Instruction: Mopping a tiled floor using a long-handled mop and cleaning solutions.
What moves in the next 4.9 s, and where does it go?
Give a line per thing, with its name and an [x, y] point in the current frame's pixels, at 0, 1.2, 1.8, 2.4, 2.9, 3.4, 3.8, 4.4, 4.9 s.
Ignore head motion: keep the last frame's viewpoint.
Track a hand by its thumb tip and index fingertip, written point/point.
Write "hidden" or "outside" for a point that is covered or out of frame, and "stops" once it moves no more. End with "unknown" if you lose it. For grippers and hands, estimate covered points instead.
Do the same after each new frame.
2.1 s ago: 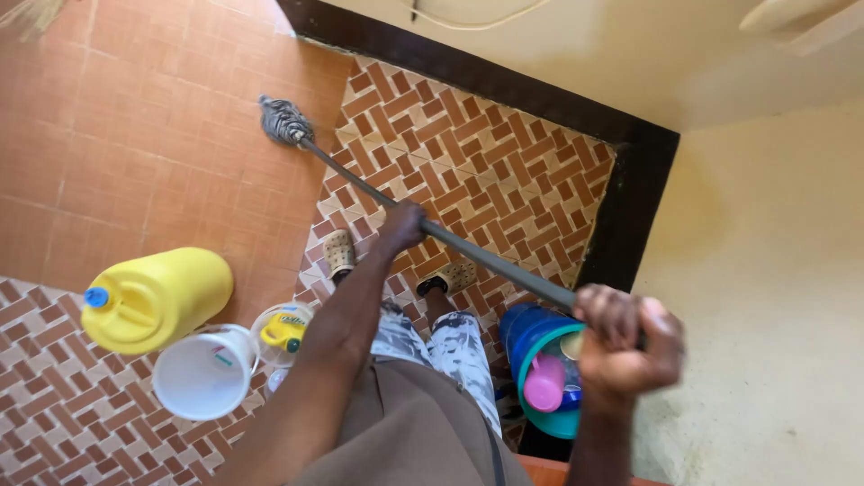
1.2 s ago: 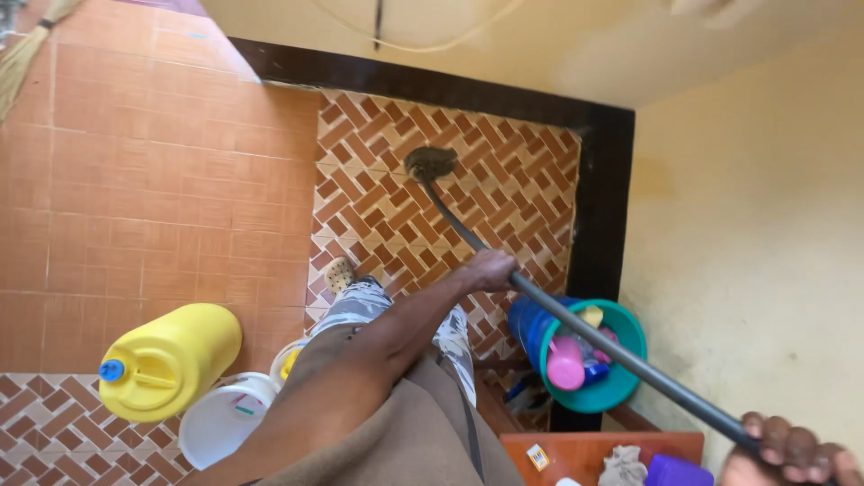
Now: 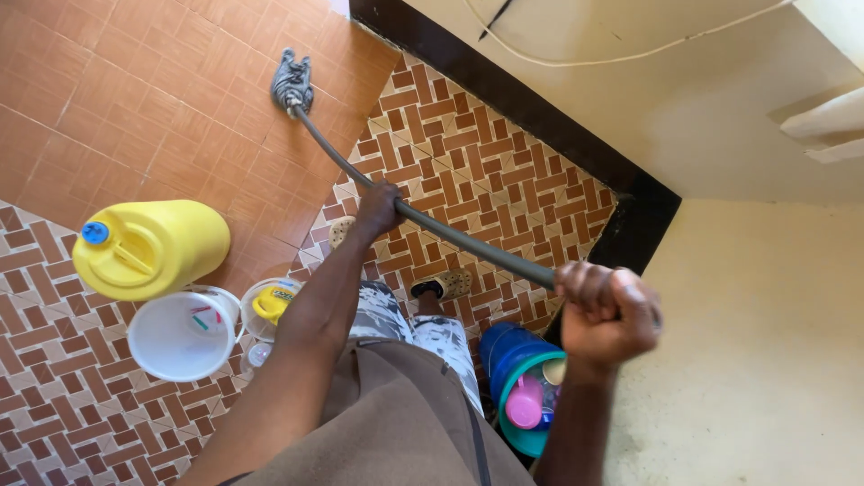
long-handled grey mop: [410, 213] [534, 287] [489, 222] [645, 333] [578, 282] [663, 327] [705, 392] [595, 313] [512, 223]
left hand: [405, 210]/[399, 205] [512, 287]/[506, 283] [460, 218]/[452, 213] [610, 330]/[611, 324] [523, 279]/[520, 271] [605, 324]/[601, 315] [640, 377]/[645, 372] [550, 305]/[544, 301] [464, 214]/[463, 207]
right hand: [622, 284]/[615, 315] outside [727, 311]/[717, 343] outside outside outside outside outside [749, 320]/[740, 351]

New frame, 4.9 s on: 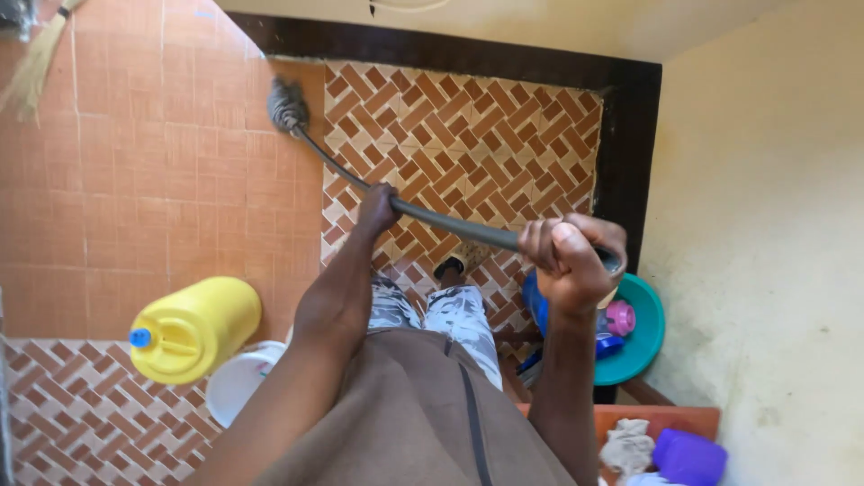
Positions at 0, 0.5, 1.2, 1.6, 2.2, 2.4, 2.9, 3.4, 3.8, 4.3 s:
long-handled grey mop: [408, 209] [592, 250] [528, 269] [392, 230] [563, 255] [573, 290] [449, 279] [342, 275] [533, 277] [525, 319]
left hand: [402, 206]/[398, 200] [575, 257]/[573, 252] [516, 273]/[510, 269] [397, 224]/[389, 223] [555, 254]/[547, 245] [566, 295]/[558, 288] [452, 273]/[443, 273] [367, 262]/[357, 255] [530, 265]/[524, 260] [511, 320]/[508, 314]
right hand: [569, 240]/[576, 273] outside [852, 391]/[828, 419] [579, 215]/[582, 253] outside/[852, 432] outside [784, 382]/[752, 414] [456, 268]/[468, 303] [791, 430]/[798, 469] outside/[834, 478]

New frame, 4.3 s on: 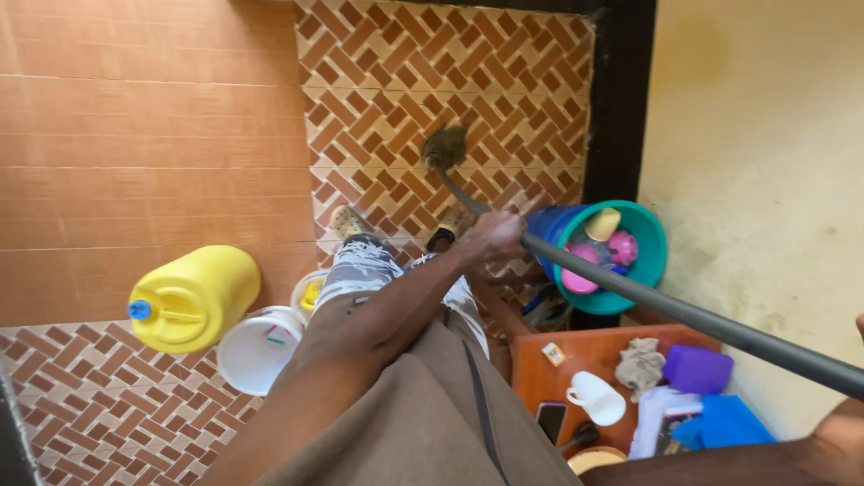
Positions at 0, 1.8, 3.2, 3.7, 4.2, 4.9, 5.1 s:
long-handled grey mop: [535, 244] [426, 232] [414, 194] [85, 232] outside [273, 187] [338, 209]
left hand: [518, 252]/[514, 246] [411, 241]/[408, 242] [399, 204]/[397, 205] [171, 220]/[165, 221] [101, 198]/[98, 204] [342, 187]/[342, 188] [340, 211]/[339, 211]

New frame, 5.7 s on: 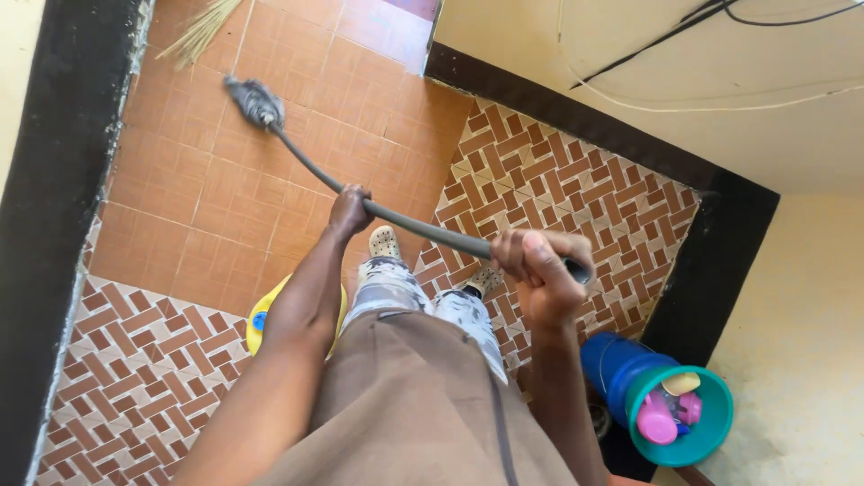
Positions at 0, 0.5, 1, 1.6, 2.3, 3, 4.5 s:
long-handled grey mop: [381, 212] [582, 253] [607, 293] [288, 263] [372, 196] [283, 231] [278, 205]
left hand: [375, 207]/[373, 208] [552, 249]/[547, 246] [588, 289]/[583, 287] [310, 251]/[305, 254] [414, 185]/[408, 192] [310, 232]/[309, 238] [313, 207]/[312, 211]
right hand: [551, 242]/[553, 282] outside unknown

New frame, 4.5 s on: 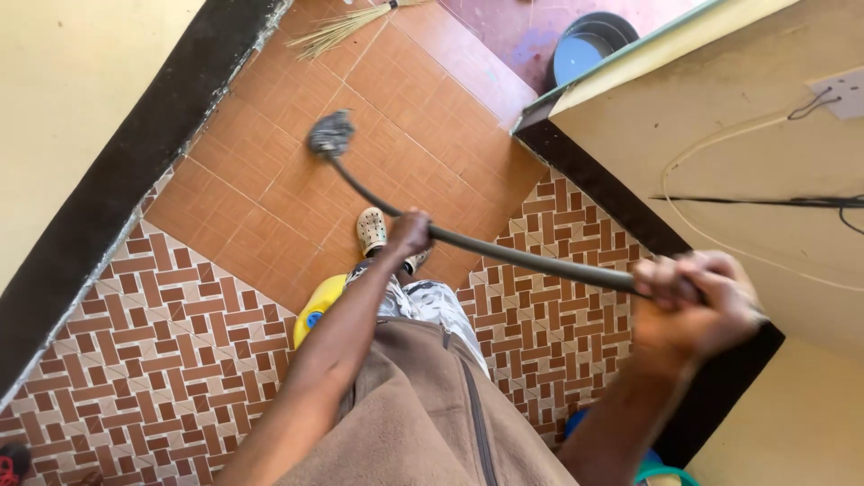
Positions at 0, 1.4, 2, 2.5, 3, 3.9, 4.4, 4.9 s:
long-handled grey mop: [440, 234] [107, 296] [263, 258] [189, 294] [115, 282] [52, 361] [117, 415] [222, 396]
left hand: [428, 232]/[424, 235] [195, 284]/[190, 286] [332, 241]/[331, 241] [249, 280]/[243, 283] [213, 269]/[205, 271] [165, 329]/[152, 339] [208, 365]/[196, 377] [298, 360]/[296, 361]
right hand: [701, 280]/[688, 277] [143, 345]/[109, 342] [230, 469]/[204, 457] [320, 382]/[295, 374] [44, 311]/[17, 312] outside outside outside

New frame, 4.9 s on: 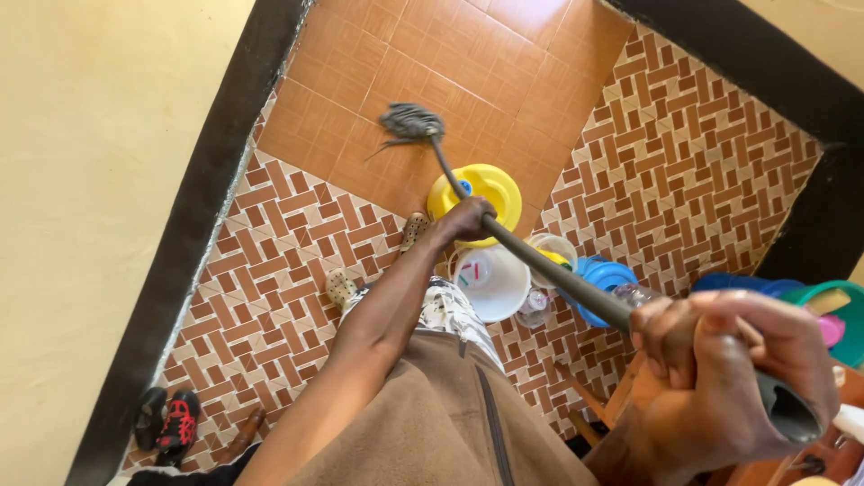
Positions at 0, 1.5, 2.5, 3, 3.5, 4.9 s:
long-handled grey mop: [495, 228] [423, 232] [408, 265] [432, 290] [365, 265] [470, 154]
left hand: [490, 232]/[489, 232] [423, 196]/[419, 202] [414, 242]/[407, 249] [431, 271]/[425, 281] [375, 250]/[363, 262] [466, 157]/[462, 159]
right hand: [726, 322]/[711, 318] [603, 356]/[587, 353] [584, 381]/[566, 380] [707, 352]/[687, 351] [542, 225]/[525, 227] [723, 253]/[701, 249]

